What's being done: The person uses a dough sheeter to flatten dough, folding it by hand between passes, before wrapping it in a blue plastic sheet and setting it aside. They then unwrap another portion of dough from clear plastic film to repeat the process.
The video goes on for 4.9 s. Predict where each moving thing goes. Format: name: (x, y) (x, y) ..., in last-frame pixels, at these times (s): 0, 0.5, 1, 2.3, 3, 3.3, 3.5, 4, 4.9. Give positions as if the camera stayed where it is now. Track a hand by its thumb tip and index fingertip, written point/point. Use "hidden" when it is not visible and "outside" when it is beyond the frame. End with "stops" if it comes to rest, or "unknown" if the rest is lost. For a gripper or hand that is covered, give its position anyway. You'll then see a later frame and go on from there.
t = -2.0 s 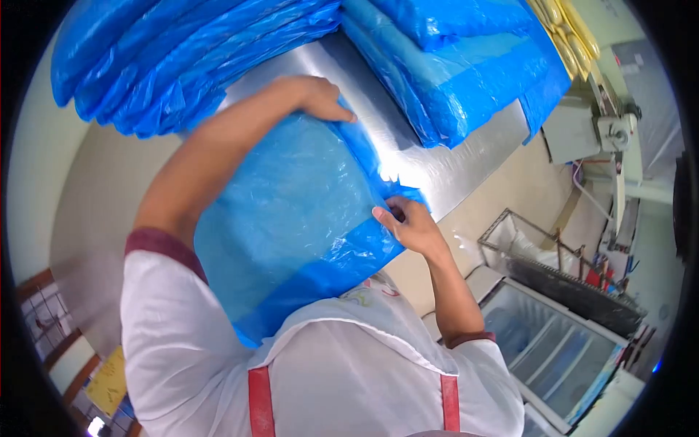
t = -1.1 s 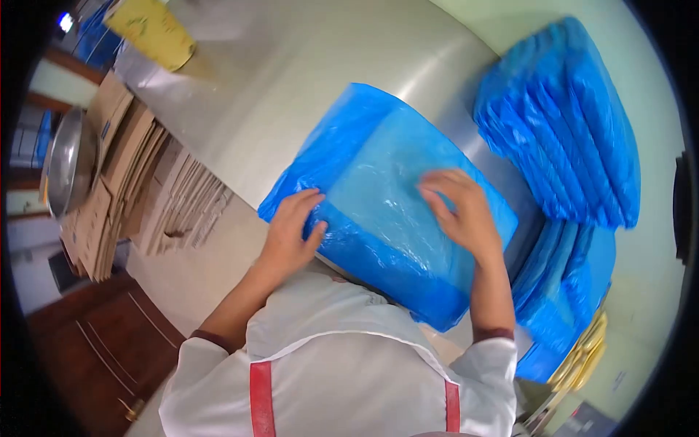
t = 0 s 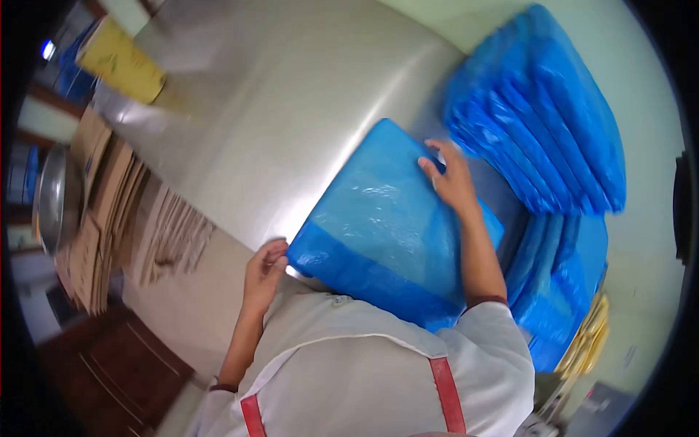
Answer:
dough slab wrapped in blue plastic: (384, 229) (423, 254) (429, 274) (490, 336) (490, 336) (490, 336) (490, 336) (490, 336) hidden
yellow dough block: (598, 334) (598, 334) (598, 334) (598, 334) (598, 334) (590, 344) (588, 346) (589, 369) (560, 395)
clear plastic film: hidden hidden hidden (596, 356) (596, 356) (597, 356) (597, 354) (599, 374) (569, 398)
left hand: (291, 259)/(288, 238) (355, 234)/(350, 183) (363, 239)/(369, 198) (528, 412)/(534, 409) (587, 371)/(589, 364) (598, 354)/(599, 346) (601, 350)/(601, 344) (602, 374)/(604, 365) (575, 391)/(571, 392)
right hand: (424, 163)/(432, 147) (451, 326)/(465, 318) (454, 337)/(464, 336) (456, 421)/(455, 421) (565, 398)/(566, 396) (597, 366)/(596, 363) (602, 356)/(598, 354) (596, 376)/(596, 371) (567, 401)/(568, 398)

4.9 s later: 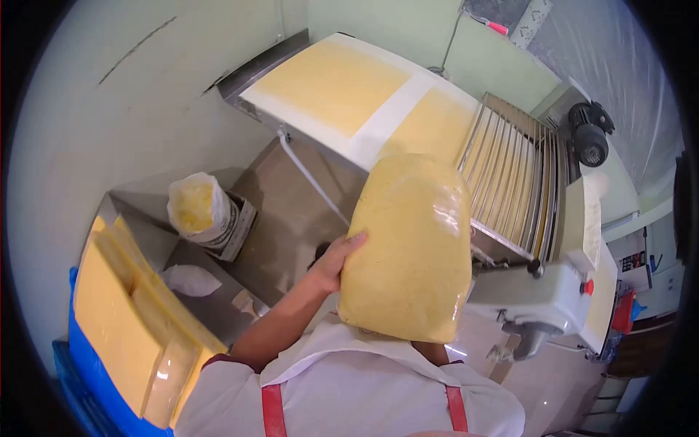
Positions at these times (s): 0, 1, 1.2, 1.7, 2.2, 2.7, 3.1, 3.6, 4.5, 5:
yellow dough block: (408, 247) (403, 117) (403, 119) (402, 121) (411, 116) (415, 123) (399, 112) (398, 117) (392, 116) (392, 116)
clear plastic film: (408, 247) (402, 113) (401, 114) (401, 113) (408, 113) (412, 120) (402, 96) (411, 105) (401, 95) (385, 90)
left hand: (363, 235)/(379, 238) (360, 111)/(356, 115) (359, 106)/(354, 112) (361, 100)/(361, 103) (376, 94)/(379, 98) (402, 84)/(394, 80) (408, 63)/(407, 62) (432, 79)/(423, 79) (396, 99)/(403, 96) (329, 47)/(333, 43)
right hand: (429, 249)/(417, 239) (418, 140)/(419, 141) (422, 136)/(420, 139) (428, 132)/(430, 133) (430, 120)/(427, 128) (430, 119)/(427, 128) (385, 105)/(388, 112) (440, 108)/(441, 112) (399, 92)/(396, 95) (437, 88)/(440, 86)

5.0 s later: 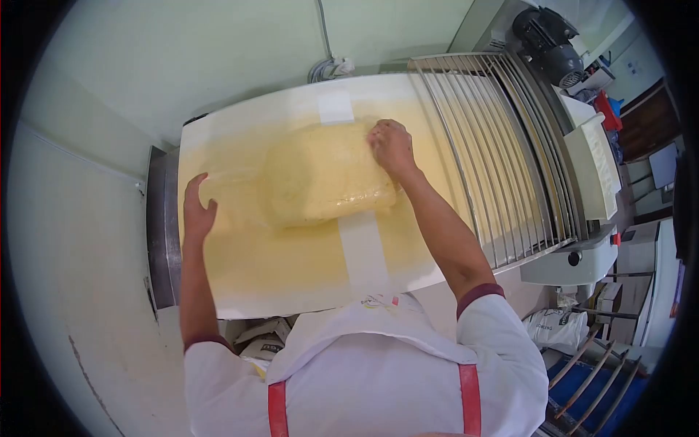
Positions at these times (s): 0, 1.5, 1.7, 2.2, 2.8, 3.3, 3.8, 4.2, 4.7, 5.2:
yellow dough block: (330, 173) (330, 173) (330, 173) (331, 170) (371, 149) (363, 182) stops
clear plastic film: (317, 175) (314, 182) (314, 182) (312, 182) (407, 18) (152, 206) (199, 371) (287, 357) (216, 433) (243, 388)
left hand: (209, 197)/(207, 188) (284, 202)/(279, 192) (247, 228)/(255, 232) (231, 170)/(236, 185) (457, 17)/(458, 47) (90, 235)/(96, 240) (179, 400)/(176, 387) (317, 407)/(320, 407) (221, 416)/(219, 416) (243, 400)/(241, 399)
right hand: (385, 132)/(385, 125) (623, 183)/(621, 177) (596, 205)/(598, 205) (495, 177)/(492, 171) (386, 146)/(377, 143) (461, 126)/(443, 121) (214, 326)/(211, 321) (221, 361)/(218, 358) (227, 350)/(223, 345) (243, 342)/(240, 336)

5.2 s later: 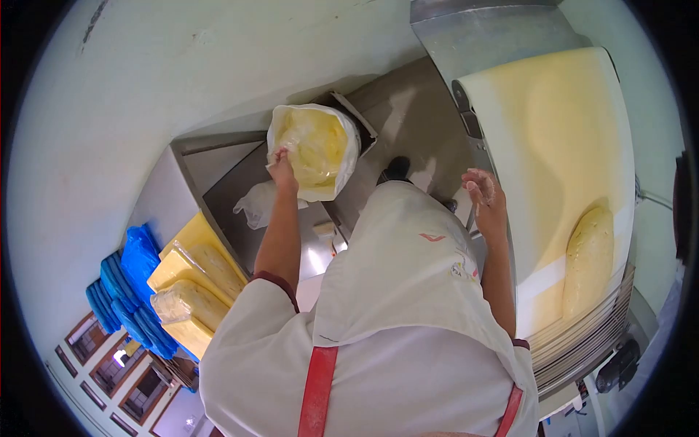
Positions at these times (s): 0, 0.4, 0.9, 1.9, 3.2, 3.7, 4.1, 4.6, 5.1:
yellow dough block: (589, 264) (589, 264) (587, 262) (586, 241) (578, 257) (576, 253) (582, 264) (589, 275) (581, 273)
left hand: (291, 153)/(288, 146) (422, 115)/(422, 110) (580, 256)/(568, 247) (603, 221)/(598, 198) (606, 261)/(617, 252) (596, 292)/(609, 281) (591, 274)/(604, 262) (610, 290)/(612, 289) (594, 297)/(594, 294)
right hand: (471, 183)/(470, 172) (534, 240)/(538, 227) (575, 318)/(576, 317) (612, 227)/(613, 218) (600, 293)/(592, 291) (600, 296)/(598, 302) (579, 309)/(576, 318) (589, 311)/(591, 312) (584, 312)/(584, 312)

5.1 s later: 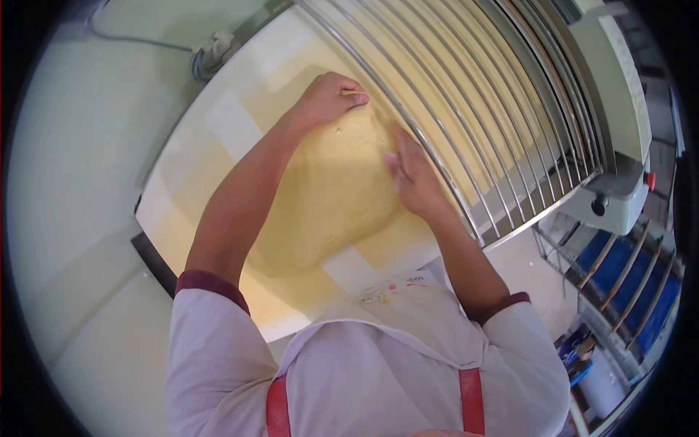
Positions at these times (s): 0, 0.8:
yellow dough block: (328, 184) (296, 209)
left hand: (364, 98)/(364, 92) (280, 236)/(253, 212)
right hand: (385, 156)/(394, 129) (305, 155)/(304, 110)

